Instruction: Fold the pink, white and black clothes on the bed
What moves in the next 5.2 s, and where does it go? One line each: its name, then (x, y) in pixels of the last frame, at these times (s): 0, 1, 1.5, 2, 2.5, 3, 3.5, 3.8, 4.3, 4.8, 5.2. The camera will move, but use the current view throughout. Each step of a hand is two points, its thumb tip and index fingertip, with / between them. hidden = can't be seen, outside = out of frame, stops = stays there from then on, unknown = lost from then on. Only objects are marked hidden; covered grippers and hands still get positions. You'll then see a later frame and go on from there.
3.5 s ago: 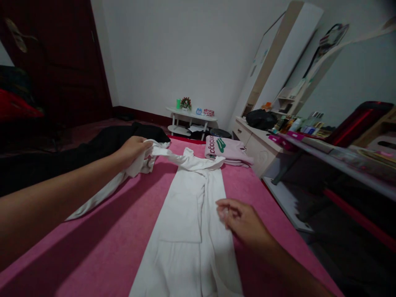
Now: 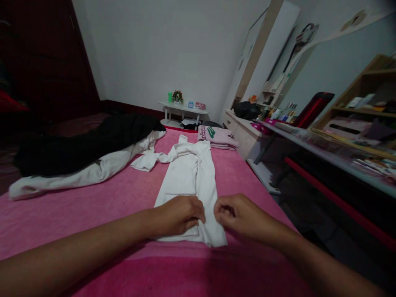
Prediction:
left hand: (196, 222)/(207, 227) (151, 165)/(149, 165) (130, 152)/(131, 148) unknown
right hand: (221, 215)/(216, 220) (192, 155)/(191, 151) (192, 155)/(190, 152) (192, 156)/(190, 152) (192, 156)/(190, 152) (192, 157)/(190, 156) (207, 145)/(199, 149) (199, 149)/(200, 151) (202, 147)/(205, 143) (201, 143)/(198, 140) (200, 159)/(195, 151)

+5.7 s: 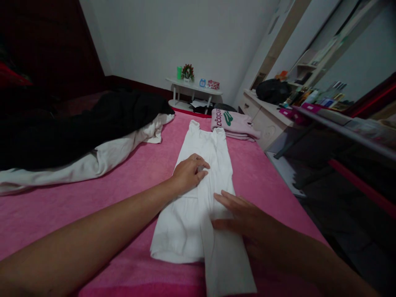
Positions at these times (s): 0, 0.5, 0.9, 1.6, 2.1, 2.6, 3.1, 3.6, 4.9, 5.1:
white long-sleeved shirt: (203, 188) (202, 191) (204, 190) (203, 182) (203, 188) (210, 177) (207, 172) (217, 137) (199, 149) (200, 150)
left hand: (206, 172)/(210, 169) (204, 173)/(210, 169) (204, 159)/(206, 166) (173, 171)/(189, 172) (179, 204)/(188, 207) (190, 154)/(183, 167) (187, 146)/(182, 147) (199, 111)/(190, 97) (178, 155)/(181, 155) (177, 154)/(180, 155)
right hand: (243, 236)/(219, 227) (239, 236)/(222, 241) (223, 172)/(220, 170) (241, 195)/(231, 177) (226, 210)/(215, 202) (232, 171)/(229, 166) (228, 155)/(232, 154) (248, 113)/(246, 113) (216, 171)/(214, 163) (219, 166)/(223, 160)

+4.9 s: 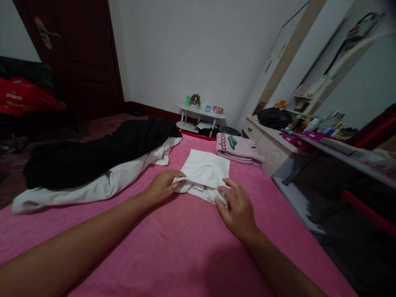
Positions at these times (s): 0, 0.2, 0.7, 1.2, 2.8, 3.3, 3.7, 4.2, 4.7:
white long-sleeved shirt: (204, 173) (205, 175) (207, 173) (209, 175) (207, 203) (204, 206) (204, 206) (205, 204) (219, 199)
left hand: (185, 180)/(187, 179) (184, 179)/(186, 179) (206, 190)/(216, 185) (208, 175)/(209, 178) (177, 225)/(181, 214) (211, 181)/(214, 170) (208, 187)/(207, 172) (191, 183)/(182, 172) (221, 220)/(225, 196)
right hand: (221, 199)/(219, 191) (224, 193)/(228, 187) (231, 197)/(230, 193) (228, 195)/(225, 190) (263, 238)/(246, 233) (209, 176)/(211, 165) (208, 183)/(212, 170) (220, 179)/(229, 170) (218, 176)/(218, 170)

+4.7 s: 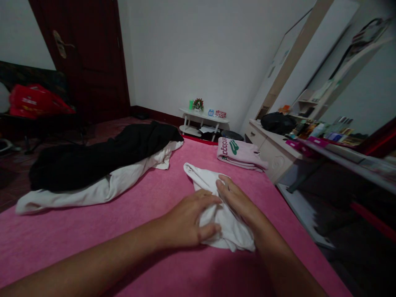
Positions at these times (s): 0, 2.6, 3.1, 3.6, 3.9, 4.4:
white long-sleeved shirt: (218, 206) (256, 122) (241, 146) (245, 149) (238, 147) (244, 151)
left hand: (217, 230)/(223, 204) (208, 215)/(218, 217) (209, 217)/(217, 220) stops
right hand: (217, 182)/(218, 176) (267, 109)/(273, 111) (246, 148)/(253, 146) (231, 157)/(230, 148) (235, 135)/(236, 139) (213, 162)/(218, 152)

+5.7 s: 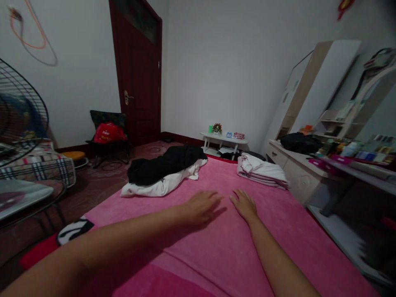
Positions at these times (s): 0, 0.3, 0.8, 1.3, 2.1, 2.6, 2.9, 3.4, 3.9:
black garment: (166, 163) (166, 163) (173, 160) (191, 172) (206, 178) (225, 186) (236, 191) (241, 190) (228, 198)
left hand: (217, 209)/(224, 198) (157, 179)/(160, 157) (152, 166)/(151, 164) (228, 201)/(227, 204) (246, 237)/(249, 232) (230, 211)/(234, 191) (223, 207)/(222, 197) (226, 195)/(229, 185) (177, 157)/(173, 148)
right hand: (233, 197)/(235, 191) (233, 196)/(235, 191) (233, 197)/(235, 191) (239, 191)/(235, 192) (232, 183)/(231, 185) unknown

